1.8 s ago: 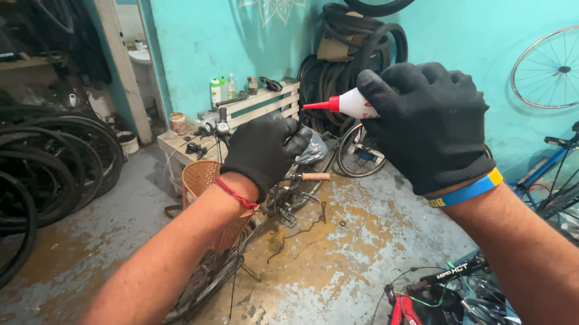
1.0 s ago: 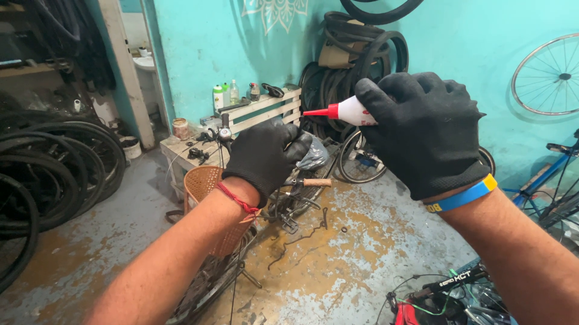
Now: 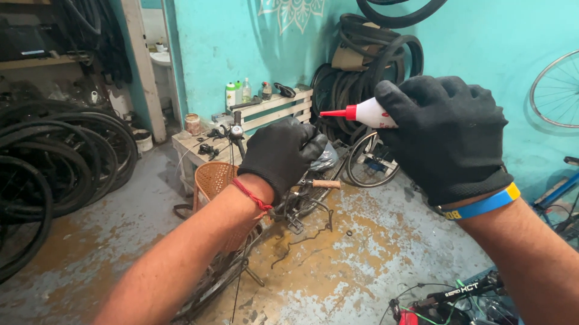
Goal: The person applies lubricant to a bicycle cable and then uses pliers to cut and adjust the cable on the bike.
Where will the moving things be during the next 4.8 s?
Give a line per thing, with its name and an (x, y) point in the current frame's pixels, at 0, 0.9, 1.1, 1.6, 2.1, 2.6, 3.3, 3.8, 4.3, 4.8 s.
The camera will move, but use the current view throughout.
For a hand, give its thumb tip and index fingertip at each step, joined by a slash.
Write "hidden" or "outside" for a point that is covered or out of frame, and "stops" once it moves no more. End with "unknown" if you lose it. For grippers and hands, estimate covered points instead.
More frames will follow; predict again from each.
right hand: (382, 120)/(382, 87) (386, 123)/(381, 85) (383, 120)/(381, 88) (382, 119)/(379, 87) (380, 125)/(380, 87) (386, 102)/(389, 78) (381, 117)/(377, 84) (381, 119)/(377, 84) (376, 107)/(378, 85) (381, 120)/(379, 84)

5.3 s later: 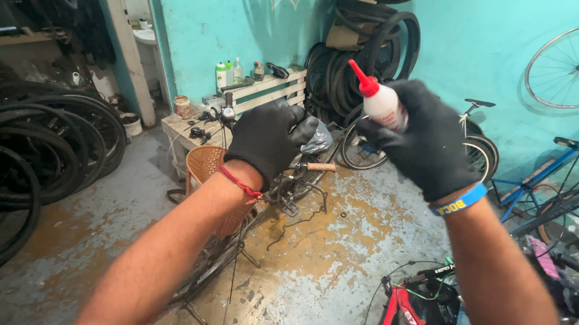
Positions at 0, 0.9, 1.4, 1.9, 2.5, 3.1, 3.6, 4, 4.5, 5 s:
white lubricant bottle with red nozzle: (384, 106) (300, 158) (288, 175) (272, 177) (274, 173) (270, 177) (257, 111) (243, 133) (235, 84) outside
black brake cable with housing: (301, 119) (249, 198) (256, 198) (279, 141) (285, 138) (284, 137) (215, 163) (213, 104) (211, 9) (231, 25)
left hand: (313, 122)/(295, 133) (259, 118)/(275, 113) (250, 124)/(253, 109) (261, 110)/(261, 94) (265, 118)/(262, 98) (247, 152)/(261, 142) (223, 112)/(235, 124) unknown
right hand: (363, 123)/(385, 92) (289, 161)/(290, 143) (270, 180)/(274, 159) (255, 187)/(263, 168) (255, 184)/(267, 164) (251, 182)/(261, 164) (241, 112)/(242, 101) (231, 129)/(231, 122) (225, 80)/(219, 73) outside

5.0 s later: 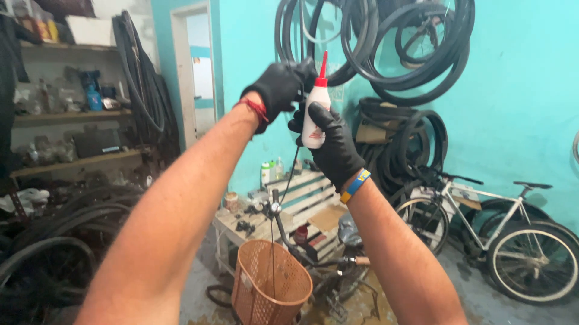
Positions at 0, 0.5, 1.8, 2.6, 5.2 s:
white lubricant bottle with red nozzle: (316, 115) (308, 84) (300, 39) (313, 41) hidden
black brake cable with housing: (297, 153) (291, 131) (283, 101) (296, 103) (297, 110)
left hand: (308, 56)/(312, 80) (310, 62)/(313, 86) (284, 14)/(294, 30) (304, 19)/(313, 13) (242, 81)/(246, 76)
right hand: (310, 106)/(302, 106) (301, 61)/(290, 70) (300, 18)/(284, 21) (311, 22)/(295, 20) unknown

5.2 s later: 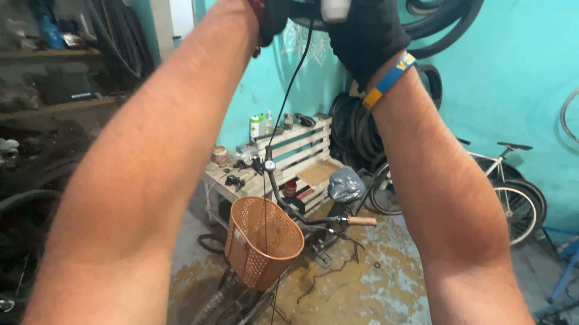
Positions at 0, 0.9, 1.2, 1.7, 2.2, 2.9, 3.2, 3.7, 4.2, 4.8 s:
white lubricant bottle with red nozzle: hidden (307, 117) (265, 218) (193, 275) outside outside outside outside outside hidden
black brake cable with housing: (301, 61) (292, 160) (244, 153) (177, 205) (43, 291) outside outside outside outside (136, 308)
left hand: (237, 21)/(242, 14) (296, 77)/(299, 96) (245, 198)/(255, 189) (194, 284)/(187, 256) outside outside outside outside (40, 290)/(42, 297) outside

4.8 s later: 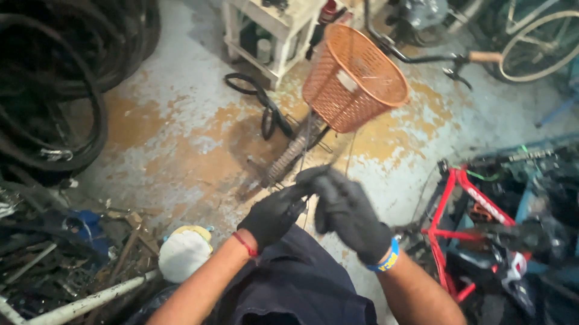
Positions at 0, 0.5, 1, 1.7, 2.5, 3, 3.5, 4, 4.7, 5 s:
black brake cable with housing: (330, 172) (471, 178) (428, 215) (368, 169) (413, 97) (381, 106) (380, 103) (383, 105) stops
bicycle with orange basket: (357, 79) (357, 79) (357, 79) (357, 79) (360, 78) (360, 81) (364, 72) (360, 75) (368, 68) (371, 62)
left hand: (310, 201)/(308, 194) (418, 248)/(404, 242) (434, 232)/(432, 211) (369, 93)/(379, 116) (368, 22)/(375, 36) (364, 54)/(360, 70) (363, 46)/(358, 66) (359, 45)/(355, 63) (360, 49)/(355, 66) (364, 48)/(356, 67)
right hand: (319, 176)/(302, 177) (470, 216)/(447, 198) (443, 249)/(422, 236) (366, 174)/(361, 170) (374, 18)/(375, 15) outside/(352, 14) (371, 9)/(363, 24) (356, 10)/(350, 16) (364, 24)/(362, 32) (373, 23)/(368, 50)

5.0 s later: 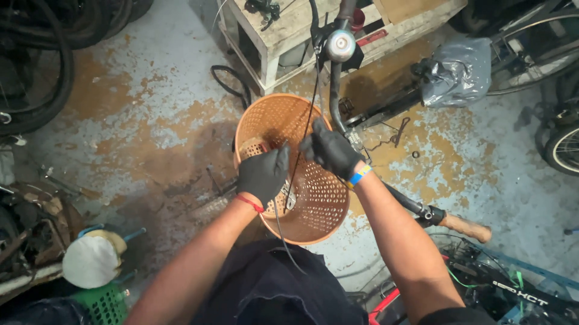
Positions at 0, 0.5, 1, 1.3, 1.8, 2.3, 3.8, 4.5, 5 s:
black brake cable with housing: (283, 242) (280, 259) (294, 270) (262, 280) (278, 262) (278, 253) (247, 277) (270, 286) (238, 261)
red-handled pliers: (276, 176) (276, 176) (276, 176) (276, 176) (275, 166) (269, 175) (252, 280) (314, 281) (265, 277)
left hand: (289, 150)/(278, 167) (290, 149)/(281, 164) (289, 168)/(301, 182) (241, 179)/(256, 195) (270, 179)/(277, 203) (270, 178)/(277, 199) (309, 237)/(296, 253) (310, 269)/(321, 270) (287, 232)/(281, 240)
right hand: (315, 119)/(303, 148) (331, 136)/(337, 132) (313, 201)/(301, 200) (303, 182)/(304, 178) (278, 173)/(281, 171) (267, 187)/(274, 180) (320, 244)/(292, 232) (340, 239)/(341, 219) (262, 245)/(267, 230)

